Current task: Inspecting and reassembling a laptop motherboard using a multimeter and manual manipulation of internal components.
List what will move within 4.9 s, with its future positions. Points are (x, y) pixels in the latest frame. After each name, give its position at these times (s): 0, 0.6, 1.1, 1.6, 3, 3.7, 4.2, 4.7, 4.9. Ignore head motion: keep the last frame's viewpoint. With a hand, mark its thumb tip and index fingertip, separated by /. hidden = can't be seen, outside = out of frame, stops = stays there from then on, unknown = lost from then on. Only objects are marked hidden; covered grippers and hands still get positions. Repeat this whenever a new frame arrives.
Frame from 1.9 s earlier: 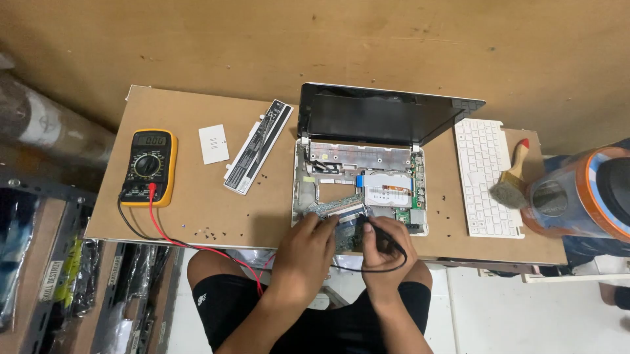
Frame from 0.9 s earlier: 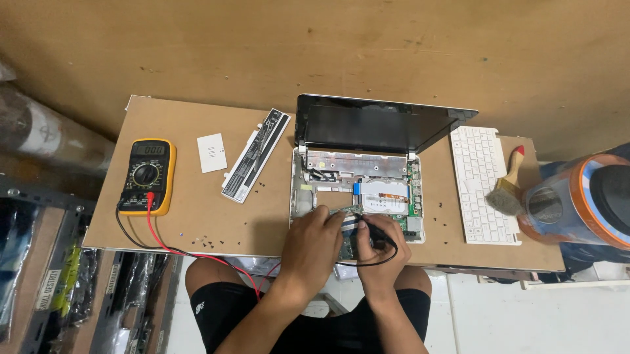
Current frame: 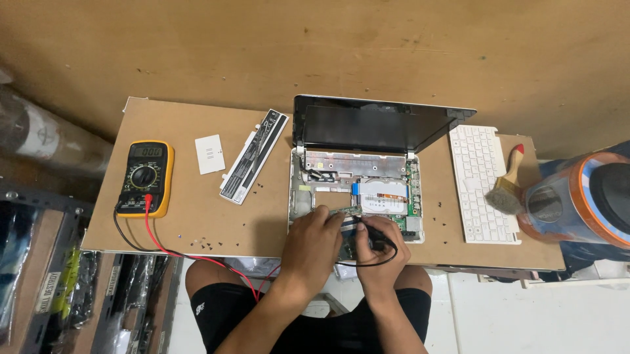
left hand: (337, 230)/(343, 215) (339, 231)/(344, 213) (345, 226)/(350, 220) (345, 229)/(349, 223) (366, 247)/(357, 223) (362, 237)/(356, 223) (348, 226)/(345, 224) (337, 221)/(342, 207) (340, 220)/(347, 203)

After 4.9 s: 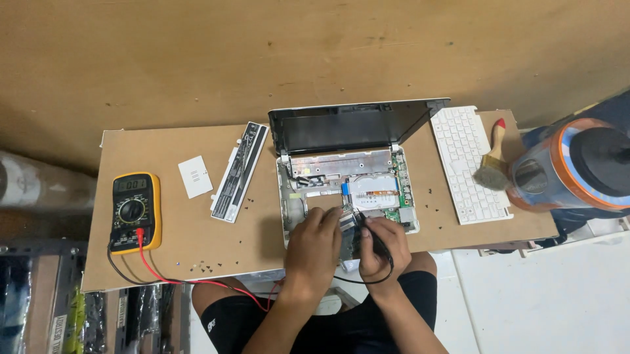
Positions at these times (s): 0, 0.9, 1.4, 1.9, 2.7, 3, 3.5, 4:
green laptop motherboard: (349, 234) (316, 245) (317, 243) (319, 246) (317, 248) (318, 248) (317, 248) (312, 248)
black multimeter probe: (375, 239) (352, 245) (354, 230) (359, 232) (368, 225) (367, 225) (368, 225) (361, 230)
left hand: (337, 226)/(341, 208) (302, 258)/(305, 240) (317, 239)/(317, 223) (321, 241)/(322, 226) (318, 247)/(322, 227) (320, 244)/(323, 226) stops
right hand: (369, 229)/(369, 222) (342, 237)/(342, 235) (345, 224)/(344, 221) (349, 224)/(348, 221) (350, 218)/(357, 213) (350, 218)/(355, 213) (348, 217)/(355, 212) (350, 221)/(350, 219)

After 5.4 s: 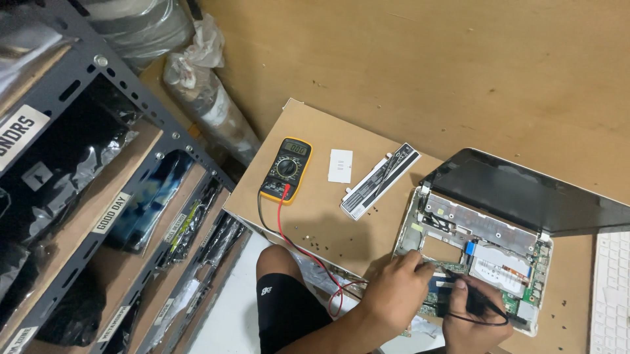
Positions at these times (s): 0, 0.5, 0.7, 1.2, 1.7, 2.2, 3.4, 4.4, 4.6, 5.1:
green laptop motherboard: (439, 291) (448, 295) (458, 311) (458, 311) (458, 311) (458, 311) (458, 311) (458, 311) (458, 311) (464, 307)
black multimeter probe: (474, 294) (472, 293) (470, 296) (460, 309) (447, 294) (457, 277) (398, 296) (331, 113) (321, 111) (323, 122)
red multimeter probe: hidden (428, 270) (421, 270) (402, 280) (375, 326) (392, 331) (349, 337) (327, 95) (309, 92) (307, 111)
left hand: (419, 278)/(428, 270) (424, 276)/(431, 266) (422, 276)/(427, 260) (405, 290)/(407, 283) (415, 353)/(382, 333) (418, 344)/(397, 335) outside/(358, 340) (324, 103)/(315, 103) (309, 102)/(309, 94) (305, 114)/(313, 98)
right hand: (464, 279)/(466, 277) (469, 284)/(470, 280) (469, 289)/(474, 283) (462, 305)/(466, 300) (450, 286)/(450, 274) (462, 268)/(458, 259) (394, 325)/(393, 292) outside/(361, 342) outside/(436, 340) (452, 324)/(458, 296)

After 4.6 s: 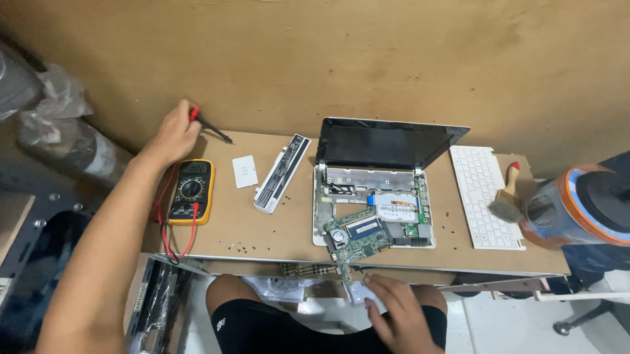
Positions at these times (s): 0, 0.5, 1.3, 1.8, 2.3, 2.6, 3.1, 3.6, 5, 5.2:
green laptop motherboard: (355, 238) (359, 237) (367, 231) (361, 214) (364, 207) (363, 203) (362, 199) (361, 202) (359, 199) (357, 198)
red multimeter probe: (194, 114) (197, 132) (193, 141) stops
left hand: (196, 123)/(194, 116) (194, 135)/(198, 118) (329, 240)/(337, 226) (323, 206)/(322, 198) (331, 229)/(334, 214) (330, 237)/(339, 229) (338, 239)/(343, 232) (343, 248)/(344, 249) (337, 233)/(329, 226) (330, 236)/(327, 237)
right hand: (366, 303)/(365, 280) (375, 263)/(371, 239) (384, 233)/(378, 226) (375, 200)/(367, 191) (374, 197)/(367, 184) (371, 191)/(362, 180) (364, 186)/(355, 180) (362, 191)/(354, 184) (368, 188)/(359, 182) (367, 187)/(360, 182)

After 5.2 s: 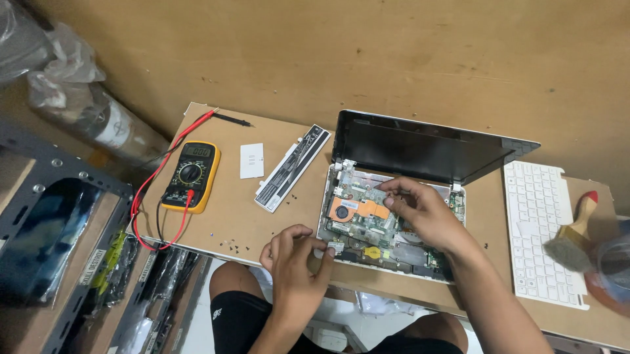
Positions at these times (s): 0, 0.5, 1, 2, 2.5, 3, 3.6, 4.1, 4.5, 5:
green laptop motherboard: (362, 219) (362, 221) (359, 225) (360, 232) (357, 240) (359, 231) (359, 227) (355, 229) (354, 228) (352, 225)
left hand: (330, 252)/(326, 253) (329, 257)/(327, 256) (334, 260)/(326, 260) (332, 224)/(330, 211) (326, 229)/(330, 222) (327, 221)/(327, 206) (328, 211)/(321, 184) (324, 206)/(325, 183) stops
right hand: (385, 201)/(378, 193) (383, 204)/(375, 196) (378, 204)/(367, 194) (384, 226)/(376, 208) (351, 208)/(352, 189) (354, 184)/(354, 180) (356, 180)/(347, 178) (351, 188)/(347, 186) (351, 194)/(342, 187) (361, 240)/(359, 198)

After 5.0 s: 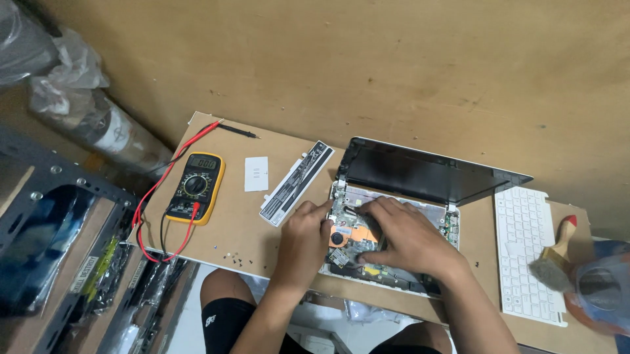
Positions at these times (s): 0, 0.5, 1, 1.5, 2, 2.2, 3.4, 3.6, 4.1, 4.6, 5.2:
left hand: (327, 220)/(329, 200) (314, 235)/(314, 217) (321, 240)/(325, 222) (326, 238)/(328, 222) (328, 234)/(328, 213) (332, 228)/(329, 210) (330, 231)/(329, 214) (329, 232)/(330, 216) (330, 231)/(327, 215) (329, 231)/(327, 213) (331, 222)/(328, 203)
right hand: (364, 256)/(363, 215) (364, 270)/(362, 218) (364, 269)/(358, 217) (364, 265)/(357, 215) (369, 266)/(360, 213) (369, 264)/(360, 212) (366, 264)/(358, 216) (365, 265)/(358, 217) (363, 263)/(357, 215) (361, 264)/(356, 214) (366, 260)/(356, 222)

